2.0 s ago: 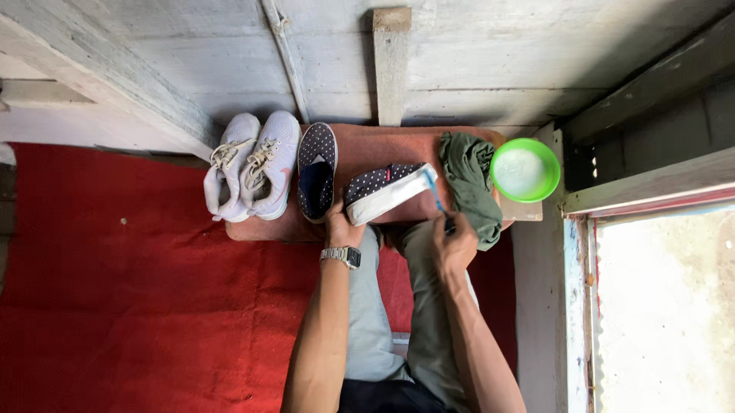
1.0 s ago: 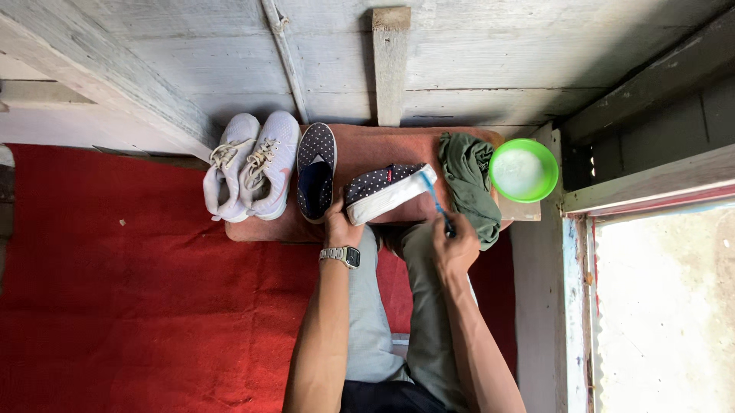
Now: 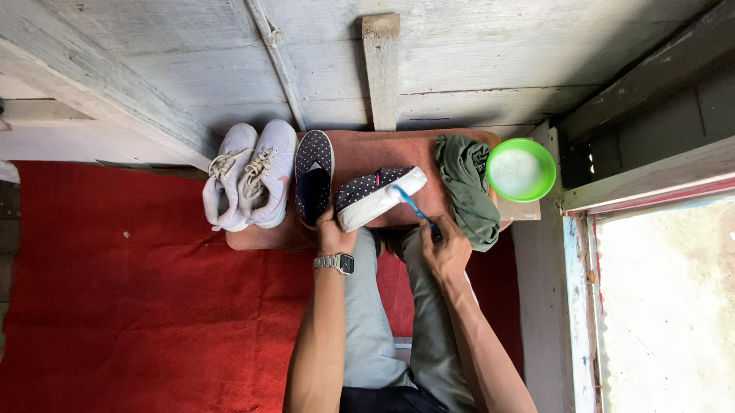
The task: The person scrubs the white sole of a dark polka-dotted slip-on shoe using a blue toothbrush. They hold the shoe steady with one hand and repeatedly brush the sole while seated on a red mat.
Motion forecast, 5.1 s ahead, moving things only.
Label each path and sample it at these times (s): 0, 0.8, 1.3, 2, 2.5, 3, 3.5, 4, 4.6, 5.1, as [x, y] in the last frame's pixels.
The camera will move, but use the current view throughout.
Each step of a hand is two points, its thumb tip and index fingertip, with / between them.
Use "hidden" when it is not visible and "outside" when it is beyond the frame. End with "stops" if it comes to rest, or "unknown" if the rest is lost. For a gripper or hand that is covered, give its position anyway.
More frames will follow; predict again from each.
blue toothbrush: [417, 210] [432, 199] [440, 197] [437, 196] [445, 189] [436, 194] [435, 198] [436, 198] [426, 203] [417, 213]
right hand: [422, 223]/[427, 225] [440, 210]/[439, 213] [444, 203]/[443, 208] [441, 207]/[443, 208] [448, 202]/[448, 206] [438, 205]/[441, 206] [440, 210]/[442, 210] [440, 212]/[444, 212] [432, 216]/[436, 216] [421, 223]/[428, 229]

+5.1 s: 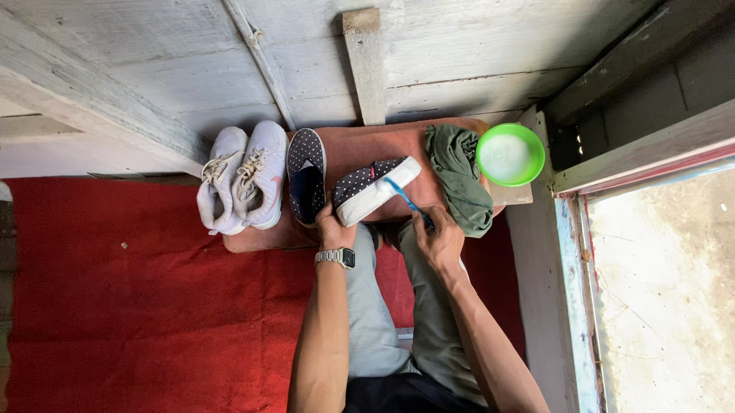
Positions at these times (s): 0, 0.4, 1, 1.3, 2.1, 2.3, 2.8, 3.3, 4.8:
blue toothbrush: [410, 203] [409, 207] [395, 218] [393, 222] [394, 223] [397, 220] [390, 227] stops
right hand: [415, 213]/[422, 219] [416, 220]/[421, 220] [400, 232]/[405, 233] [400, 236]/[403, 235] [398, 237]/[401, 237] [403, 233]/[407, 234] [396, 243]/[400, 242] [399, 234]/[402, 234] [395, 236]/[398, 238]

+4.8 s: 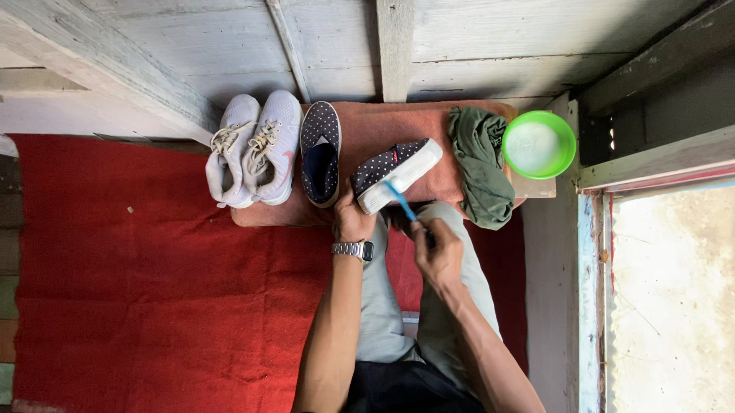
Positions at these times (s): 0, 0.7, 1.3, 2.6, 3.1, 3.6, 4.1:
blue toothbrush: [408, 210] [417, 205] [425, 197] [437, 182] [458, 172] [444, 178] [453, 177]
right hand: [413, 226]/[415, 228] [419, 222]/[421, 222] [431, 216]/[436, 215] [442, 197]/[448, 197] [462, 190]/[463, 188] [448, 194]/[451, 195] [457, 190]/[458, 191]

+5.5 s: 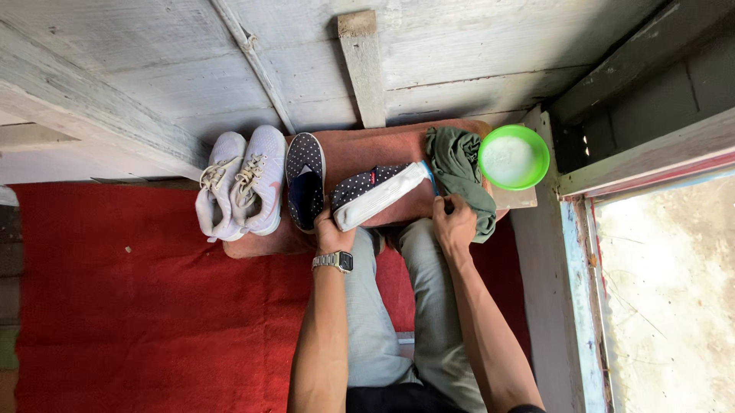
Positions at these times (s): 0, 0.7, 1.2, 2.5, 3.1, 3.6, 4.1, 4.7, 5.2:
blue toothbrush: [435, 187] [429, 193] [434, 194] [422, 204] [422, 201] [425, 204] [411, 210] [415, 207] [415, 205]
right hand: [442, 199]/[441, 205] [436, 207]/[439, 208] [437, 207]/[442, 210] [427, 217]/[432, 218] [425, 215]/[431, 217] [428, 216]/[436, 218] [419, 224]/[426, 230] [419, 220]/[426, 222] [422, 218]/[429, 219]

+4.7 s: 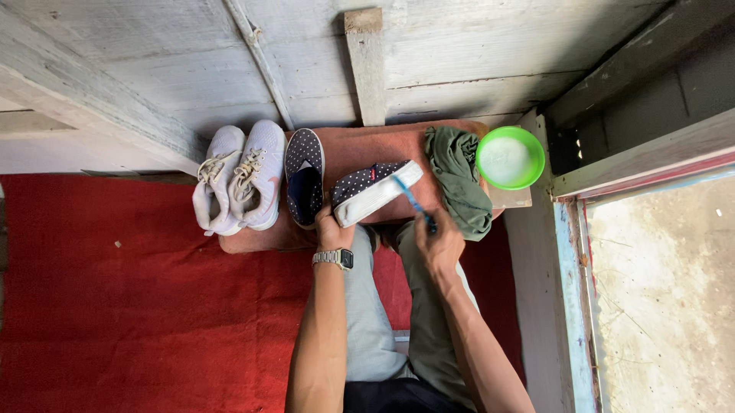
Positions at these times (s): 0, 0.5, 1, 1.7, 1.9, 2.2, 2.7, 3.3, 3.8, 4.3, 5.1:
blue toothbrush: [415, 203] [415, 202] [413, 204] [404, 209] [422, 202] [417, 203] [407, 213] [410, 215] [408, 216] stops
left hand: [332, 193]/[335, 185] [334, 193]/[335, 184] [333, 192]/[336, 185] [334, 194]/[337, 186] [337, 195]/[337, 188] [339, 201]/[337, 194] stops
right hand: [419, 216]/[425, 218] [422, 215]/[428, 216] [420, 219]/[425, 222] [411, 224]/[419, 228] [427, 216]/[432, 220] [422, 218]/[429, 222] [413, 226]/[420, 229] [417, 230]/[422, 230] [414, 230]/[419, 231] [411, 230]/[417, 231] [407, 230]/[413, 232]

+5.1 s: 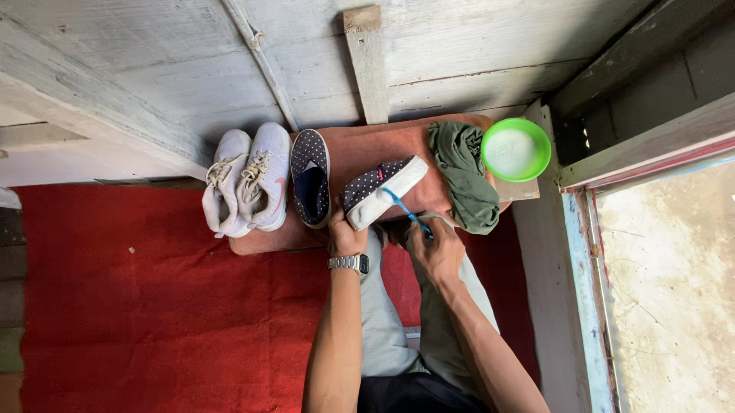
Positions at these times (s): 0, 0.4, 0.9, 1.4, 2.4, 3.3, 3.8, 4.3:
blue toothbrush: [409, 212] [421, 205] [401, 218] [388, 227] [410, 214] [423, 201] stops
right hand: [413, 224]/[419, 226] [427, 220]/[433, 222] [409, 234]/[414, 236] [397, 246]/[403, 245] [414, 229]/[420, 230] [431, 216]/[433, 216] [419, 213]/[424, 213] [426, 215]/[431, 215]

